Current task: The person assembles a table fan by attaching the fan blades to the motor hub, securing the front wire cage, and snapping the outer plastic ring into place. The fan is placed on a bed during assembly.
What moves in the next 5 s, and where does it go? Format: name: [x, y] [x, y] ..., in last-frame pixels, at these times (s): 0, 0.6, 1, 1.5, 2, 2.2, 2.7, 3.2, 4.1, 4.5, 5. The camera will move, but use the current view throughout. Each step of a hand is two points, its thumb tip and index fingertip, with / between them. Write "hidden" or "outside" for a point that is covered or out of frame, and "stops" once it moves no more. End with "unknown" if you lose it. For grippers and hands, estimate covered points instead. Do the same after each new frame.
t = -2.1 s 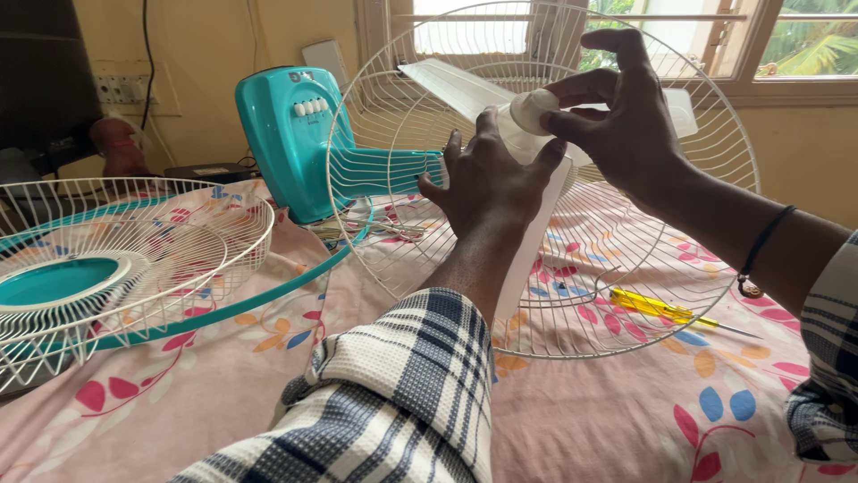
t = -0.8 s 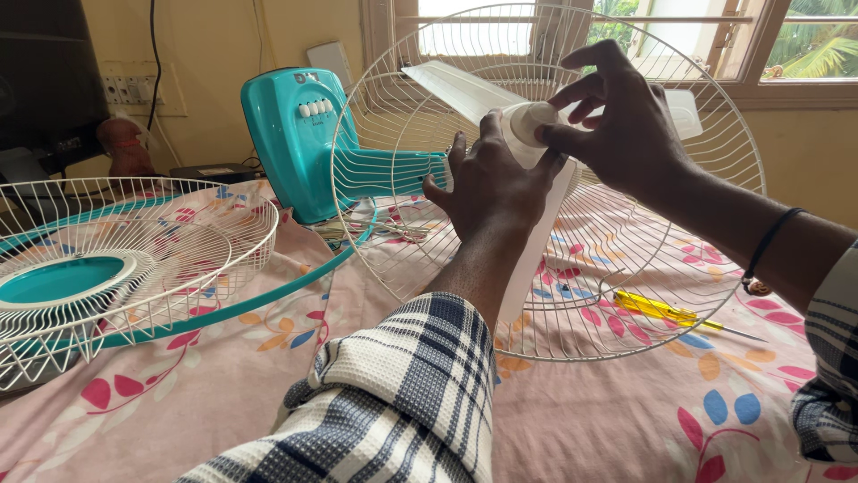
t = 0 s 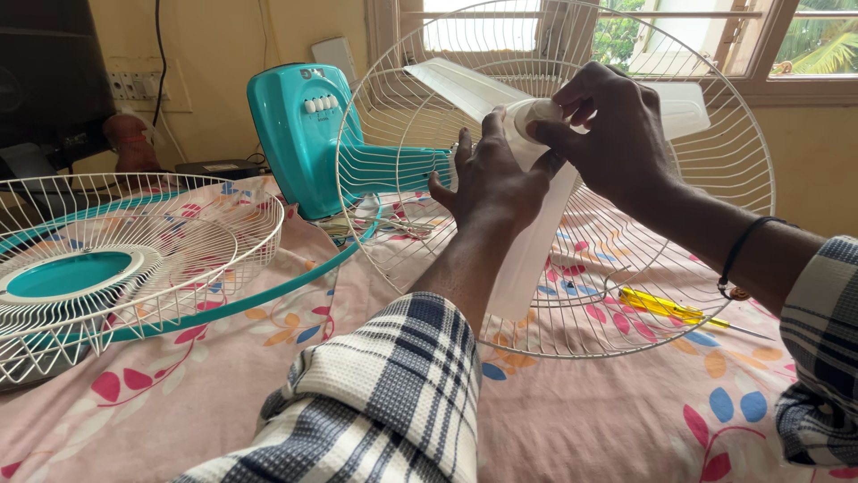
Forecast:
left hand: [566, 152]/[491, 105] [561, 159]/[494, 110] [561, 159]/[495, 110] [560, 157]/[494, 110] [557, 159]/[496, 110] [559, 162]/[495, 112] [554, 160]/[488, 112] [556, 165]/[476, 102] [556, 157]/[456, 119] stops
right hand: [531, 132]/[559, 108] [546, 131]/[540, 101] [551, 129]/[534, 99] [532, 136]/[550, 101] [555, 134]/[530, 103] [544, 139]/[523, 103] [546, 137]/[566, 73] [553, 116]/[591, 51] [545, 135]/[529, 90] [522, 123]/[555, 81] [535, 137]/[524, 110]

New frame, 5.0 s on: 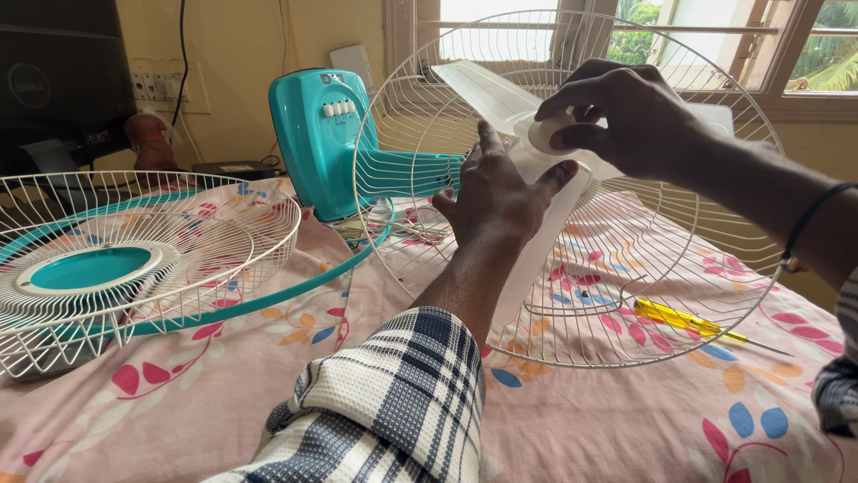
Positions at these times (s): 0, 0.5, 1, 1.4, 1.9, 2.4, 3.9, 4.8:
right hand: [551, 144]/[541, 117] [563, 143]/[546, 133] [579, 99]/[584, 75] [540, 140]/[561, 113] [559, 144]/[535, 117] [603, 94]/[595, 61] [540, 123]/[562, 100] [571, 132]/[563, 84]

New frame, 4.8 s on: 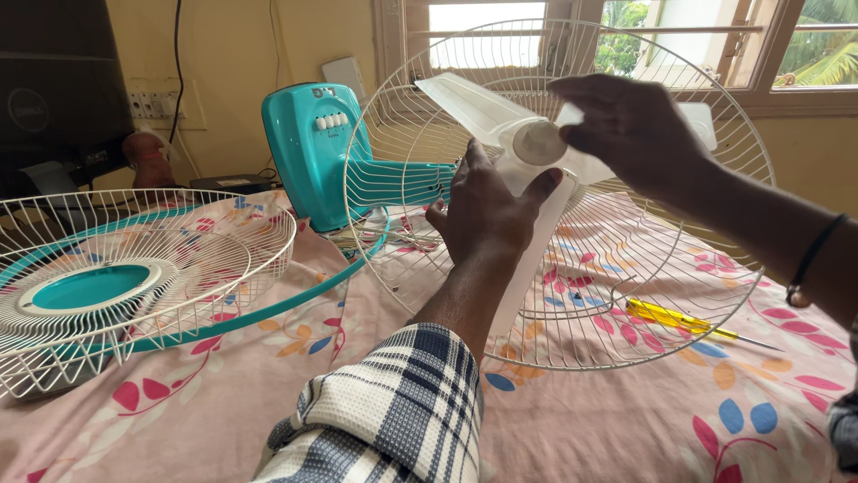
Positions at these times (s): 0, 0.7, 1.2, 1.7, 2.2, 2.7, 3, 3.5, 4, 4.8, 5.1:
white round blade-locking cap: [539, 142] [540, 143] [544, 141] [540, 139] [541, 141] [537, 139] [536, 139] [551, 139] [560, 137] [548, 131] [551, 139]
left hand: [559, 179]/[468, 141] [564, 177]/[468, 140] [564, 174]/[471, 138] [562, 174]/[469, 140] [563, 177]/[470, 141] [562, 175]/[469, 140] [561, 175]/[467, 138] [543, 204]/[464, 140] [568, 138]/[590, 126] [550, 55]/outside [529, 129]/[570, 149]
right hand: [564, 135]/[555, 87] [548, 140]/[534, 121] [599, 100]/[585, 76] [538, 143]/[547, 116] [554, 130]/[529, 110] [517, 121]/[552, 105] [523, 137]/[532, 123] [606, 114]/[606, 71] [619, 189]/[601, 200] [563, 224]/[542, 233] [565, 227]/[542, 237]

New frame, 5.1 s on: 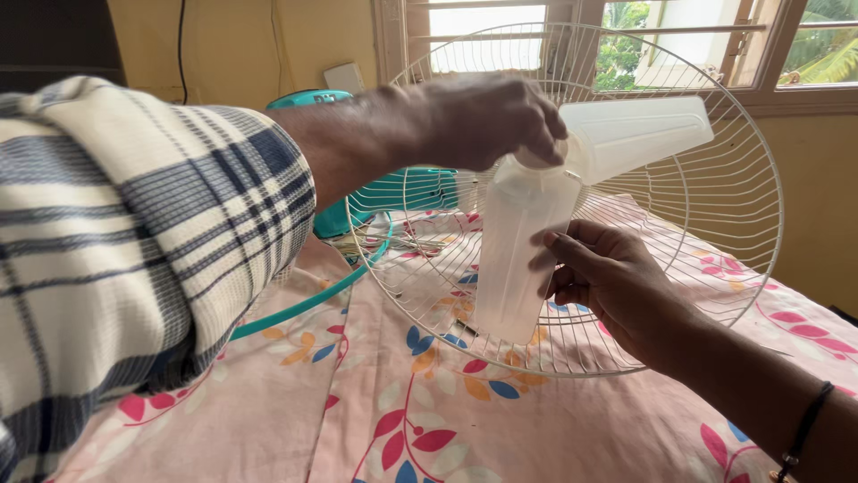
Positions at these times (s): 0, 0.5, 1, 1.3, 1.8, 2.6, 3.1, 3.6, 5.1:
left hand: [520, 141]/[561, 160] [556, 149]/[540, 130] [530, 134]/[541, 86] [538, 142]/[557, 155] [574, 135]/[534, 142] [526, 143]/[556, 156] [569, 139]/[534, 134] [530, 139]/[568, 144] [539, 146]/[552, 135]
right hand: [557, 236]/[536, 246] [556, 239]/[535, 248] [579, 189]/[622, 157] [580, 176]/[587, 201] [565, 193]/[564, 238] [565, 194]/[562, 241] [566, 196]/[564, 244] [570, 193]/[565, 241] [579, 190]/[568, 232]

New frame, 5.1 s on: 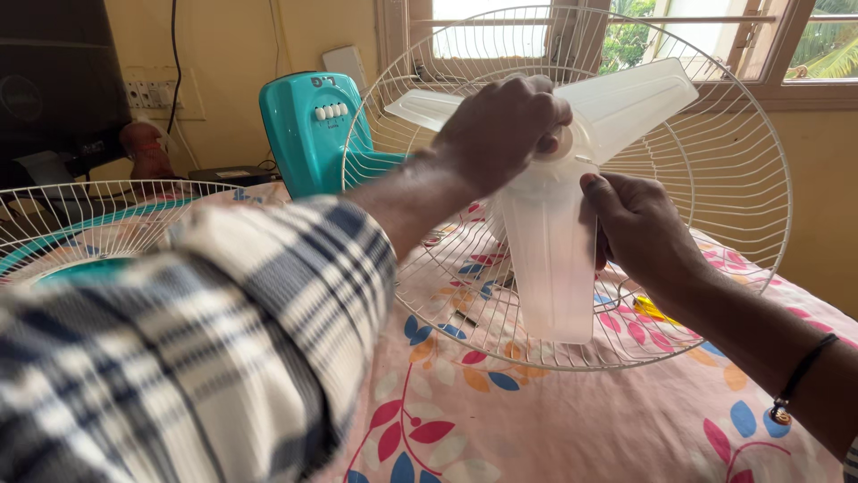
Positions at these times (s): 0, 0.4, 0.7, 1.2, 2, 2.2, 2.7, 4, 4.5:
left hand: [546, 131]/[560, 120] [560, 140]/[554, 123] [546, 153]/[545, 117] [566, 154]/[547, 113] [586, 139]/[511, 158] [567, 145]/[553, 75] [568, 149]/[561, 112] [584, 146]/[546, 104] [579, 142]/[526, 132]
right hand: [587, 177]/[574, 221] [589, 180]/[576, 223] [586, 183]/[578, 230] [586, 181]/[584, 229] [594, 177]/[597, 226] [597, 170]/[600, 219] [597, 170]/[597, 219] [598, 174]/[592, 227] [603, 170]/[599, 209]

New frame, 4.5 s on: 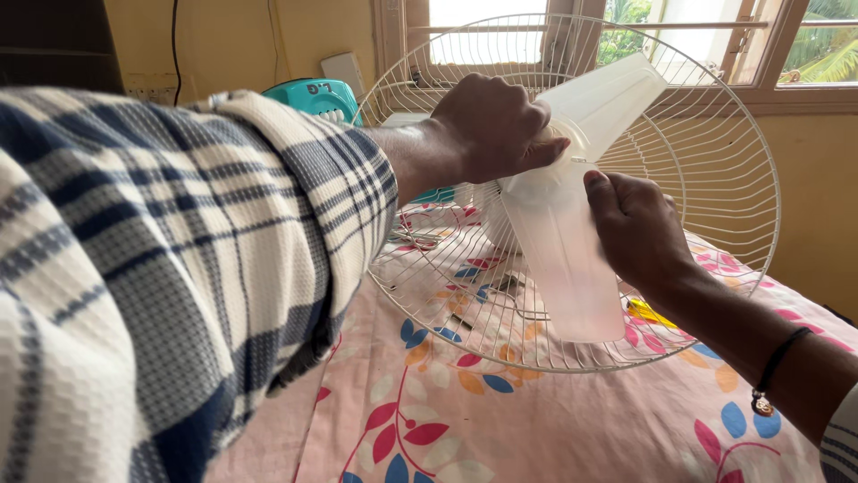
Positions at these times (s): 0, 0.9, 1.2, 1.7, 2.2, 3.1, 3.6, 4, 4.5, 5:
white round blade-locking cap: [547, 140] [560, 129] [565, 134] [557, 134] [560, 134] [566, 133] [557, 131] [554, 132] [550, 134] [558, 132]
translucent white three-blade fan rotor: [548, 158] [556, 151] [559, 152] [557, 155] [555, 154] [561, 153] [557, 152] [565, 144] [552, 153] [556, 151]
left hand: [569, 147]/[517, 136] [579, 139]/[508, 145] [575, 155]/[566, 107] [570, 134]/[520, 134] [546, 102]/[522, 143] [572, 147]/[542, 113] [578, 134]/[515, 141] [563, 100]/[534, 145] [541, 156]/[553, 106] [565, 146]/[525, 113]
right hand: [593, 174]/[589, 213] [592, 173]/[586, 218] [591, 174]/[586, 224] [599, 169]/[598, 214] [598, 169]/[606, 220] [593, 174]/[597, 226] [604, 164]/[617, 215] [607, 162]/[616, 215] [593, 169]/[595, 222] [594, 170]/[593, 220]

